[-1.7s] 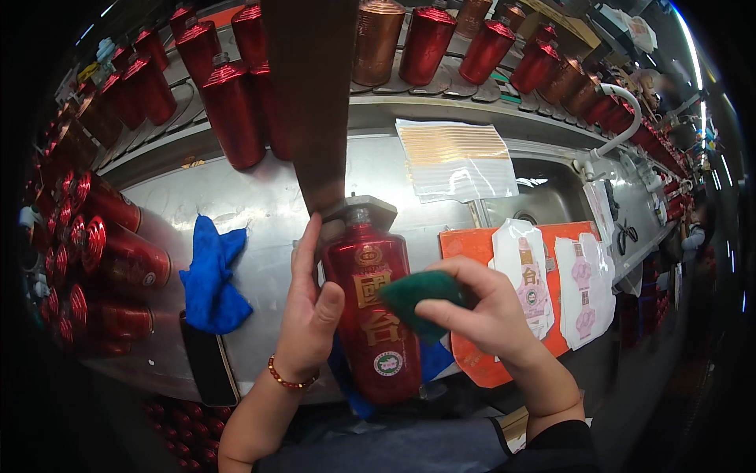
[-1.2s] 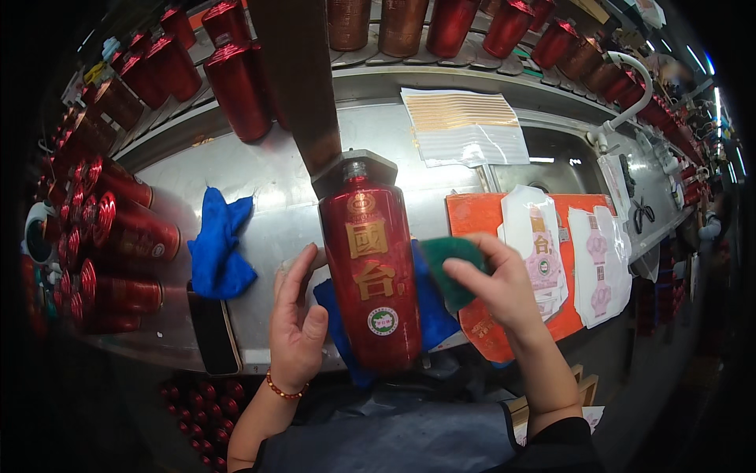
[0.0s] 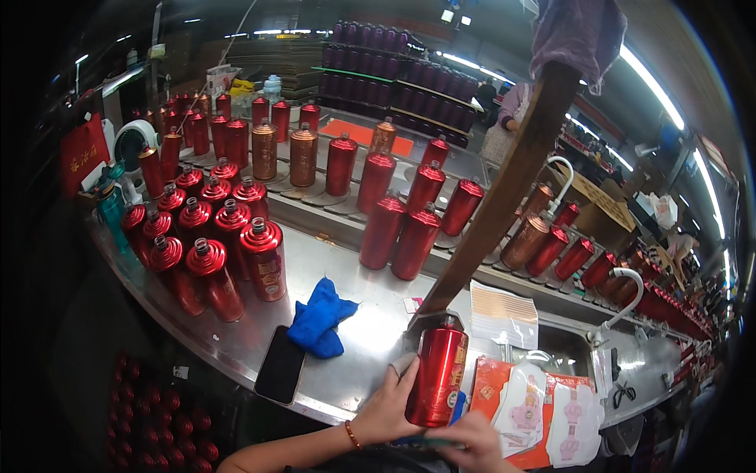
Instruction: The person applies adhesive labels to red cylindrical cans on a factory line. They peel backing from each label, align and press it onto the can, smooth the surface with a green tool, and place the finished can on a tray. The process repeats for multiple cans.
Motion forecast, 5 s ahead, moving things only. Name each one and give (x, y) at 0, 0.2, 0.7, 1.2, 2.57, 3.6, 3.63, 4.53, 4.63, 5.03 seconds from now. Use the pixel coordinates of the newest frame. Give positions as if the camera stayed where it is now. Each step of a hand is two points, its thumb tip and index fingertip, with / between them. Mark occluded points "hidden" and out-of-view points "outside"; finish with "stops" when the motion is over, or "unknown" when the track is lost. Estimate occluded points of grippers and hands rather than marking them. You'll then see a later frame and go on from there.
green plastic scraper: (428, 442) (412, 443) (412, 438) (459, 388) (453, 395) hidden hidden (454, 425) (455, 422) (462, 414)
red metallic bottle: (437, 372) (430, 372) (435, 375) (432, 378) (421, 386) (430, 371) (430, 371) (431, 371) (431, 372) (439, 374)
clear label film with gold characters: (457, 372) (451, 369) (456, 371) (450, 367) (433, 378) (443, 361) stops
round green and white sticker: (452, 400) (446, 396) (449, 398) (439, 401) (423, 416) (436, 395) stops
left hand: (429, 425)/(406, 356) (430, 423)/(405, 355) (430, 428)/(412, 360) (419, 435)/(407, 361) (407, 446)/(404, 367) (410, 412)/(426, 386) (409, 412)/(426, 387) (419, 403)/(430, 387) (422, 393)/(432, 381) (424, 355)/(428, 345)
right hand: (441, 448)/(431, 428) (435, 442)/(424, 426) (439, 437)/(420, 421) (462, 400)/(458, 389) (461, 408)/(455, 379) (440, 425)/(448, 403) (440, 424)/(447, 402) (437, 406)/(447, 367) (435, 406)/(445, 368) (451, 382)/(455, 375)

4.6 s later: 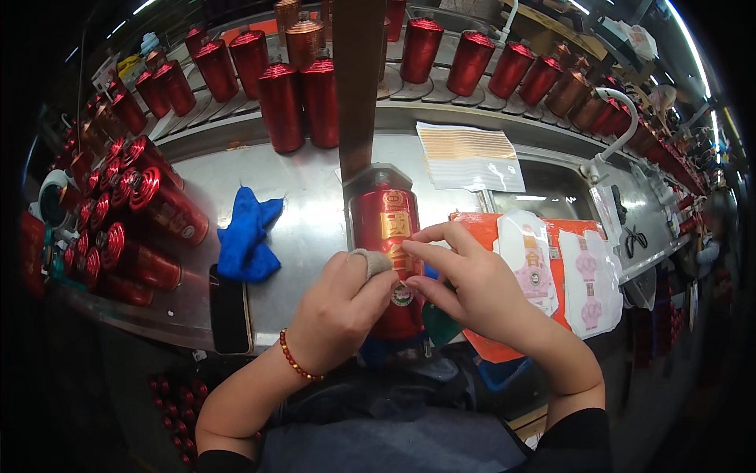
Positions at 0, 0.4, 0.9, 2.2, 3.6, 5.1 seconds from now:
green plastic scraper: (441, 322) (447, 309) (531, 294) (551, 358) hidden (462, 370)
clear label film with gold characters: (396, 240) (393, 241) (484, 205) (520, 309) hidden hidden
left hand: (385, 290)/(391, 271) (360, 240)/(363, 222) (374, 233)/(388, 191) (498, 355)/(499, 353) (220, 121)/(212, 128) (394, 305)/(360, 241)
right hand: (410, 302)/(406, 246) (419, 265)/(422, 254) (529, 218)/(525, 212) (543, 285)/(516, 286) (563, 309)/(564, 306) (421, 329)/(430, 257)

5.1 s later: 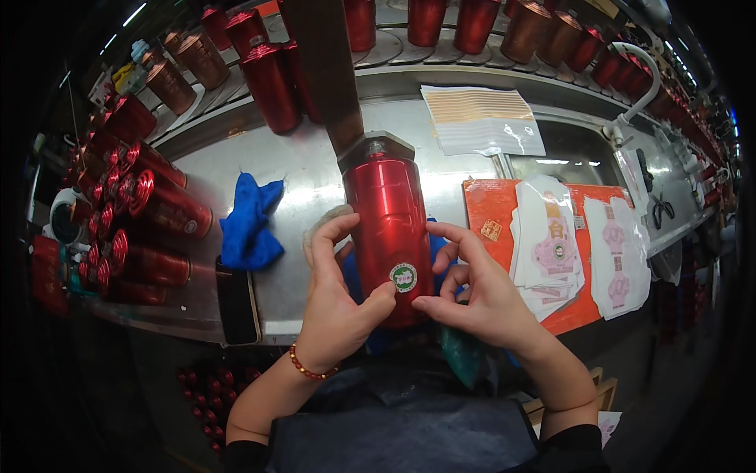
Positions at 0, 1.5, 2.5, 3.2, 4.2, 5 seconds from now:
green plastic scraper: (461, 355) (619, 354) (588, 245) (567, 203) (557, 234) (574, 130)
red metallic bottle: (390, 236) (382, 236) (382, 236) (406, 241) (191, 50) (202, 76)
clear label film with gold characters: (554, 236) (554, 236) (552, 229) (539, 185) (511, 183) (515, 194)
round green and white sticker: (403, 278) (630, 333) hidden hidden hidden hidden
translucent backing sheet: hidden hidden (537, 222) (532, 186) (502, 179) (509, 191)
left hand: (387, 284)/(351, 218) (227, 279)/(229, 270) (268, 281)/(277, 269) (365, 208)/(359, 190) (205, 30)/(169, 33) (217, 55)/(179, 64)
right hand: (416, 309)/(427, 231) (633, 332)/(635, 326) (563, 224)/(565, 182) (564, 160)/(557, 155) (541, 197)/(536, 188) (532, 95)/(521, 70)

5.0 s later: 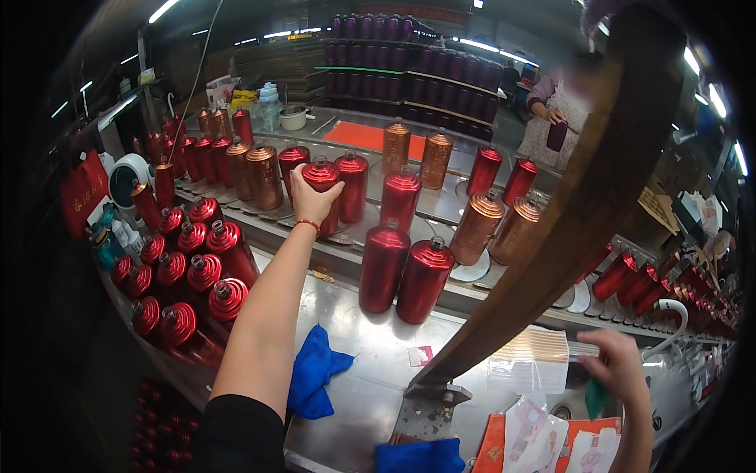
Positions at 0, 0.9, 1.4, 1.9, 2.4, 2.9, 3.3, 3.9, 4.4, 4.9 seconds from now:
green plastic scraper: (595, 396) (461, 233) (564, 459) (482, 460) (561, 434) outside outside outside (579, 467) (587, 395)
red metallic bottle: (321, 197) (367, 213) (367, 213) (367, 213) hidden hidden hidden hidden hidden hidden
red metallic bottle: (399, 201) (447, 213) (492, 456) (427, 454) (426, 448) (420, 447) (426, 447) (442, 449) stops
clear label film with gold characters: (528, 432) (528, 432) (528, 432) (528, 432) (529, 423) (532, 428) (525, 437) outside (540, 459) (569, 387)
left hand: (341, 183)/(304, 163) (308, 191)/(323, 174) outside/(446, 396) (440, 431)/(420, 395) (441, 425)/(422, 385) (434, 423)/(420, 385) (441, 423)/(426, 385) outside (504, 472)/(511, 447) (325, 437)/(327, 418)
right hand: (579, 363)/(580, 342) (450, 203)/(476, 176) (507, 448)/(502, 378) (449, 423)/(439, 410) (544, 413)/(546, 403) outside/(517, 452) (502, 472)/(506, 463) outside (568, 434)/(567, 430) (583, 378)/(586, 379)

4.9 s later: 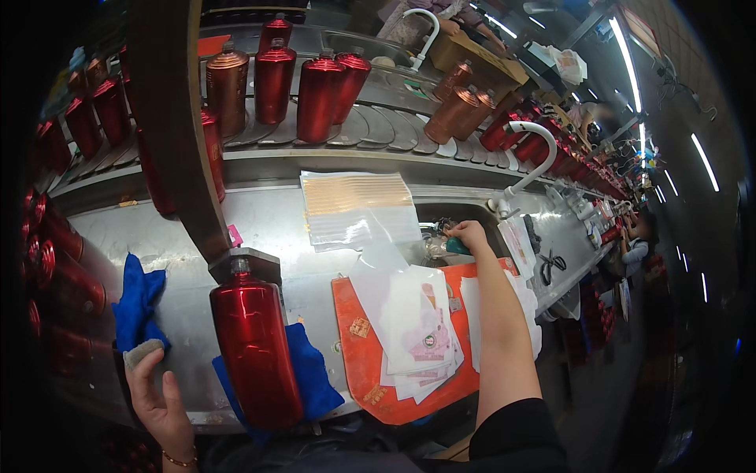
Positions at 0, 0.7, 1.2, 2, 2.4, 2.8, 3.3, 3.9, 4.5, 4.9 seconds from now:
green plastic scraper: (456, 246) (431, 338) outside (257, 363) (242, 355) (234, 352) (263, 433) (266, 435) (260, 435) (267, 428)
red metallic bottle: (256, 351) (254, 341) (250, 333) (236, 339) (226, 337) (219, 334) stops
clear label film with gold characters: (430, 242) (316, 281) (222, 471) (192, 341) (182, 332) (173, 326) (192, 321) stops
left hand: (163, 375)/(154, 352) (251, 356)/(201, 293) (215, 337)/(198, 287) (231, 386)/(179, 302) (217, 377)/(175, 298) (205, 376)/(169, 296) (205, 395)/(170, 314) (189, 378)/(180, 314) (194, 343)/(188, 297) (171, 347)/(188, 312)
right hand: (443, 230)/(447, 230) (396, 271)/(388, 260) (273, 439)/(247, 427) (211, 304)/(216, 298) (201, 296)/(206, 290) (201, 291)/(200, 269) (217, 402)/(231, 299) (220, 403)/(236, 313) (213, 400)/(235, 309) (216, 384)/(236, 312)

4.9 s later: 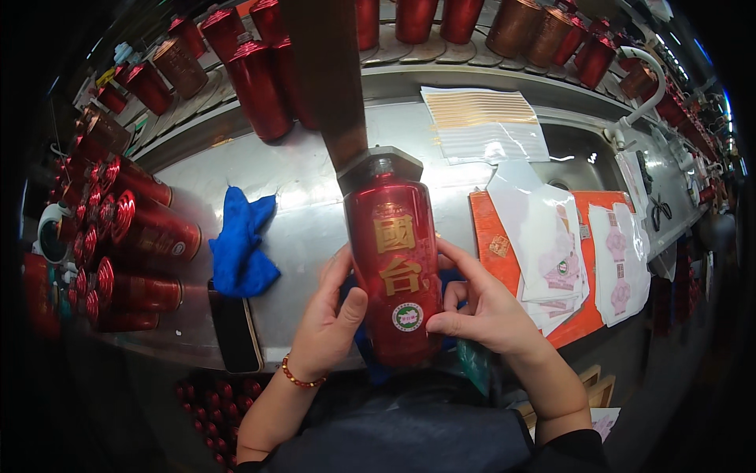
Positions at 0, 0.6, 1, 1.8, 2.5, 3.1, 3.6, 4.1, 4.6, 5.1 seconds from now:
green plastic scraper: (474, 364) (478, 359) (482, 353) (480, 340) (478, 331) (483, 304) (485, 296) (467, 264) (473, 222) (458, 244)
clear label film with gold characters: (398, 260) (412, 255) (407, 255) (398, 259) (400, 259) (403, 258) (404, 260) stops
left hand: (364, 293)/(363, 246) (370, 300)/(368, 246) (380, 314)/(366, 249) (391, 278)/(354, 214) (388, 259)/(359, 208) (378, 211)/(355, 184) (374, 206)/(366, 186) (387, 208)/(375, 186) (388, 216)/(375, 187) (396, 222)/(374, 186)
right hand: (424, 327)/(430, 242) (431, 329)/(435, 240) (435, 317)/(434, 245) (430, 292)/(427, 234) (427, 283)/(422, 225) (426, 251)/(419, 210) (431, 236)/(423, 199) (404, 212)/(409, 171) (443, 157)/(419, 183) (417, 189)/(409, 180)

